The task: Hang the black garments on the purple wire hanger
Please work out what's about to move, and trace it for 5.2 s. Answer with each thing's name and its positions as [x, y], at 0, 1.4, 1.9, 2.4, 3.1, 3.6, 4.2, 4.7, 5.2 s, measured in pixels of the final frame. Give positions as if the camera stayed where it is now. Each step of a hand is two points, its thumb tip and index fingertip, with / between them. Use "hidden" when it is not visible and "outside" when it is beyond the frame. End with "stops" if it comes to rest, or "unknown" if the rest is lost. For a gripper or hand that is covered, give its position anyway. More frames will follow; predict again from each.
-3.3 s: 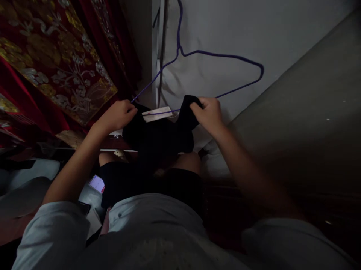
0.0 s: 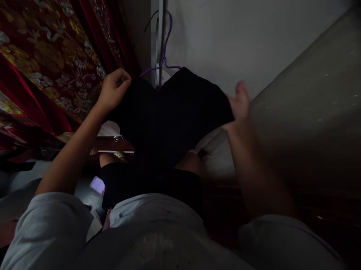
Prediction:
black garment: [166, 120] [155, 124] [155, 113] [159, 120] [155, 114] [153, 115] [152, 117] [149, 114] [163, 125]
purple wire hanger: [164, 67] [139, 70] [140, 51] [160, 65] [156, 69] stops
left hand: [136, 75]/[133, 79] [100, 77]/[78, 26] [146, 125]/[154, 104] [157, 146]/[156, 143] [159, 151]/[157, 144] [158, 149]/[160, 149] [161, 106]/[158, 95] [95, 65]/[99, 68] [121, 134]/[124, 133]
right hand: [226, 76]/[209, 87] [216, 73]/[210, 77] [224, 59]/[219, 63] [228, 85]/[221, 87] [156, 145]/[159, 148] [160, 140]/[160, 145] [167, 78]/[167, 94] [160, 112]/[164, 120] [162, 140]/[163, 147]

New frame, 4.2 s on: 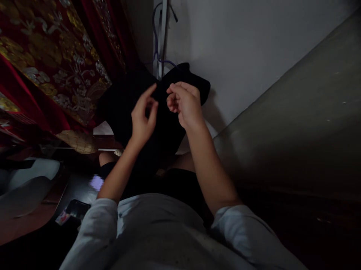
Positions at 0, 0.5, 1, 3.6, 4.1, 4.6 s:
black garment: [153, 116] [150, 113] [164, 124] [159, 132] [169, 116] [161, 117]
purple wire hanger: [157, 64] [157, 64] [157, 64] [162, 74] [160, 66] [152, 61]
left hand: [163, 105]/[159, 92] [93, 60]/[97, 63] [120, 133]/[124, 132] [125, 92]/[126, 81] [119, 75]/[120, 72] [131, 78]/[128, 79]
right hand: [169, 75]/[169, 92] [161, 110]/[165, 119] [163, 140]/[164, 146] [194, 89]/[194, 92] unknown

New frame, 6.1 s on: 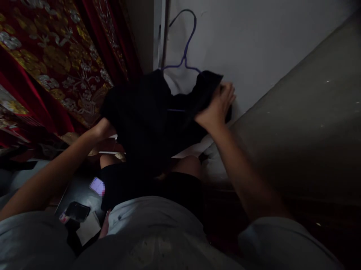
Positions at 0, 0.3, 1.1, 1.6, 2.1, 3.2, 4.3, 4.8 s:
black garment: [159, 119] [153, 116] [150, 118] [156, 117] [158, 116] [168, 118] [163, 136] [169, 126]
purple wire hanger: [183, 70] [164, 61] [165, 79] [165, 79] [165, 79] [165, 79] [165, 79] [186, 73]
left hand: [121, 103]/[124, 111] [129, 127]/[125, 124] [140, 151]/[127, 144] [158, 152]/[159, 154] [163, 149]/[164, 149] [120, 128]/[127, 132] [150, 150]/[146, 154] [135, 125]/[128, 130]
right hand: [193, 102]/[210, 82] [189, 99]/[204, 60] [159, 147]/[160, 156] [158, 148]/[157, 154] [173, 76]/[166, 87] [160, 138]/[159, 144] [162, 96]/[161, 97] [190, 100]/[199, 105]

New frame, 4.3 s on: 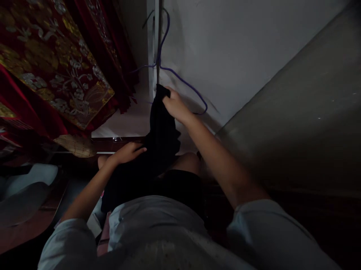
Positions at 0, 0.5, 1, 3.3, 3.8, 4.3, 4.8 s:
black garment: [161, 135] [167, 124] [167, 133] [190, 112] [126, 155] [150, 128] [161, 118]
purple wire hanger: [161, 75] [183, 68] [187, 70] [184, 20] [108, 132] [137, 68] [143, 69]
left hand: [148, 149]/[144, 154] [132, 124]/[125, 130] unknown
right hand: [159, 93]/[158, 95] [188, 97]/[197, 102] [191, 101]/[202, 104] [247, 102]/[252, 82] [168, 126]/[167, 112] [207, 70]/[202, 71] unknown

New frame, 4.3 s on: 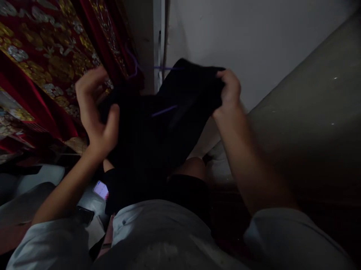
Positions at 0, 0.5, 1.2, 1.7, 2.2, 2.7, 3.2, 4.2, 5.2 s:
black garment: [155, 131] [166, 122] [154, 118] [153, 118] [156, 120] [159, 124] [162, 115] [159, 153] [164, 138]
purple wire hanger: [144, 76] [150, 77] [160, 79] [160, 79] [160, 79] [160, 79] [160, 79] [160, 79] [166, 90]

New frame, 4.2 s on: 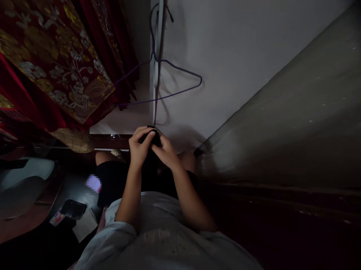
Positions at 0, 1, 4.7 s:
black garment: [152, 146] [158, 132] [144, 124]
purple wire hanger: [156, 79] [162, 78] [176, 63]
left hand: [154, 132]/[155, 130] [119, 128]/[117, 133] unknown
right hand: [149, 145]/[148, 137] [183, 94]/[192, 100] [182, 103]/[201, 77]

